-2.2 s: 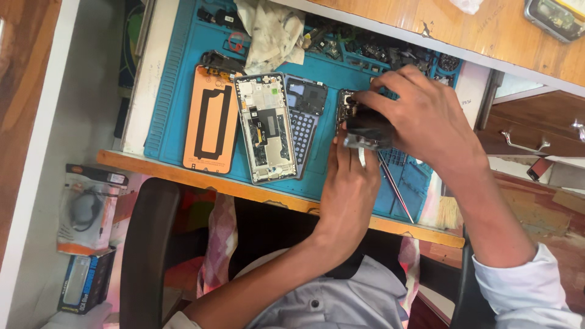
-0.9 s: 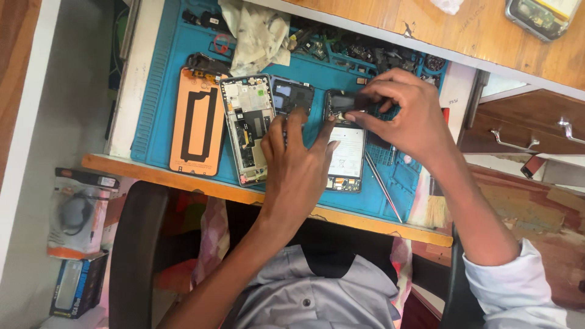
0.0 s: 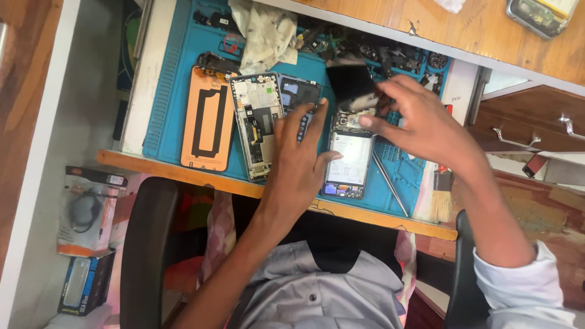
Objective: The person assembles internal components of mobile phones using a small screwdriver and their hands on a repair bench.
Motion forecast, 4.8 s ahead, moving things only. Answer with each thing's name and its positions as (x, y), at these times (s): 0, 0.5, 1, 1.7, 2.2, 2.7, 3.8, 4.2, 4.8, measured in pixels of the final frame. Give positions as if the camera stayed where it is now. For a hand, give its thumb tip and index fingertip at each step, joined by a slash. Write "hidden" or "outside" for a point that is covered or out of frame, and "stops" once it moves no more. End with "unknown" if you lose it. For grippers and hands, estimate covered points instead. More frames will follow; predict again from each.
left hand: (339, 157)/(325, 102) (336, 138)/(337, 113) (340, 138)/(336, 112) (335, 127)/(330, 111) (335, 127)/(331, 109) (341, 117)/(337, 110) (344, 110)/(344, 98) (343, 110)/(344, 95) (336, 128)/(337, 95)
right hand: (361, 121)/(375, 95) (361, 134)/(375, 99) (356, 134)/(371, 112) (379, 129)/(371, 93) (373, 135)/(372, 93) (375, 129)/(374, 94) (370, 120)/(366, 104) (368, 119)/(364, 107) (360, 129)/(360, 107)

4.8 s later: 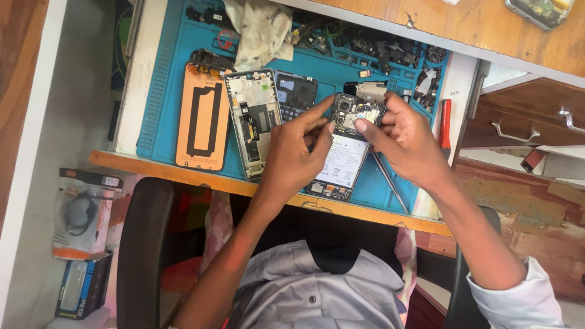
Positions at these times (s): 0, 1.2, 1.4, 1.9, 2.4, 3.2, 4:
left hand: (334, 125)/(335, 91) (352, 142)/(335, 90) stops
right hand: (359, 126)/(358, 103) (361, 132)/(365, 92) (362, 131)/(367, 88) (366, 136)/(370, 89) (366, 132)/(373, 91) (361, 131)/(377, 92) (354, 130)/(376, 93)

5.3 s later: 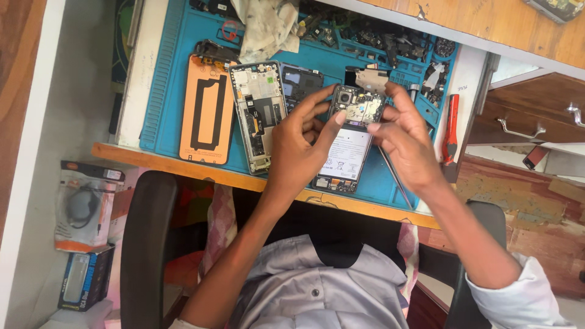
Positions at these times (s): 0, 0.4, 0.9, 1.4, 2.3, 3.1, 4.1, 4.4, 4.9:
metal tweezers: (396, 178) (396, 178) (396, 178) (396, 178) (396, 178) (403, 156) (391, 122) (387, 127) (385, 127)
left hand: (344, 117)/(334, 87) (345, 122)/(336, 83) (350, 128)/(337, 80) (375, 150)/(377, 117) (369, 152)/(361, 134) (352, 120)/(345, 74) (363, 143)/(363, 76) (362, 141)/(362, 74) (355, 136)/(357, 72)
right hand: (371, 124)/(374, 81) (371, 127)/(375, 84) (384, 131)/(379, 80) (390, 117)/(382, 81) (392, 121)/(382, 84) (403, 173)/(411, 163) (375, 133)/(386, 118) (377, 132)/(379, 120) (373, 136)/(376, 120)

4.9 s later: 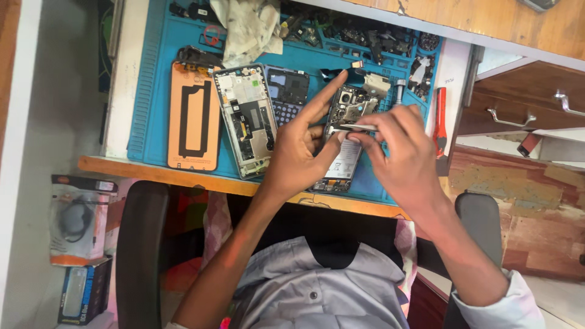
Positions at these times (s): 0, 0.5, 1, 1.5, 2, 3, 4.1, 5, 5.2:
metal tweezers: (366, 128) (380, 132) (360, 146) (360, 143) (354, 141) (395, 146) (391, 130) (387, 127) (411, 112)
left hand: (342, 137)/(339, 73) (335, 136)/(334, 76) (339, 137)/(342, 77) (344, 139)/(348, 82) (341, 139)/(344, 79) (334, 125)/(334, 78) stops
right hand: (360, 136)/(361, 119) (376, 143)/(380, 125) (357, 156)/(359, 144) (356, 155)/(358, 147) (347, 153)/(352, 143) (389, 149)/(395, 138) (394, 137)/(381, 129) (403, 123)/(387, 121) (406, 110)/(402, 104)

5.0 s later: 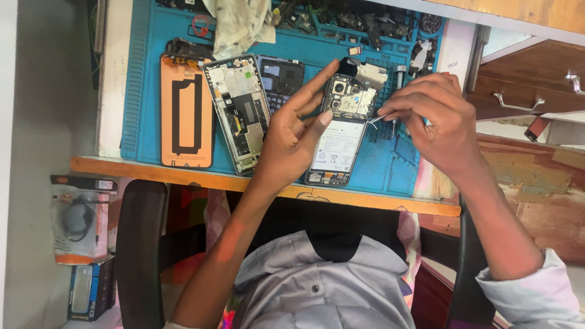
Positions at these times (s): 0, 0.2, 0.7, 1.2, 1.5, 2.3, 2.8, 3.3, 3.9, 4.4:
metal tweezers: (388, 114) (413, 97) (401, 92) (399, 91) (397, 98) (395, 88) (415, 76) hidden hidden hidden
small grey screwdriver: (399, 80) (399, 80) hidden hidden hidden hidden (412, 108) (421, 74) stops
left hand: (335, 115)/(334, 62) (333, 115)/(331, 63) (333, 113)/(329, 65) (332, 115)/(321, 53) (336, 113)/(325, 48) (343, 125)/(321, 55) (346, 128)/(316, 64) (342, 123)/(325, 61) (345, 131)/(330, 63) (348, 132)/(334, 66)
right hand: (405, 109)/(388, 107) (408, 94)/(404, 89) (373, 110)/(376, 97) (369, 107)/(373, 95) (361, 113)/(379, 99) (367, 110)/(375, 59) (415, 80)/(416, 60) (365, 138)/(374, 78) (360, 118)/(365, 82) (360, 117)/(368, 85)

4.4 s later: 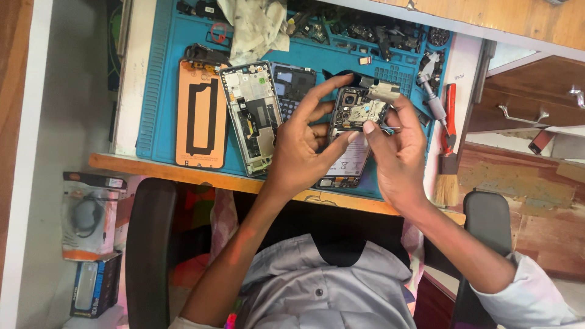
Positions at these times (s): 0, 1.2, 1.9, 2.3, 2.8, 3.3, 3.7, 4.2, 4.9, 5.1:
open smartphone with white battery and motherboard: (352, 135) (395, 172) (423, 203) (419, 206) (417, 204) (423, 192) (420, 185) (405, 177) (400, 181) (399, 181)
left hand: (355, 139)/(344, 76) (391, 172)/(387, 154) (427, 222)/(426, 195) (436, 227)/(428, 196) (441, 223)/(429, 195) (406, 205)/(431, 202) (406, 195)/(416, 189) (381, 204)/(397, 176) (390, 189)/(396, 180) (389, 188)/(396, 181)
right hand: (367, 124)/(375, 94) (416, 164)/(454, 75) (441, 194)/(463, 96) (435, 191)/(442, 106) (440, 189)/(441, 105) (439, 189)/(485, 97) (432, 195)/(506, 100) (418, 185)/(478, 106) (417, 186)/(468, 107) (416, 184)/(467, 106)

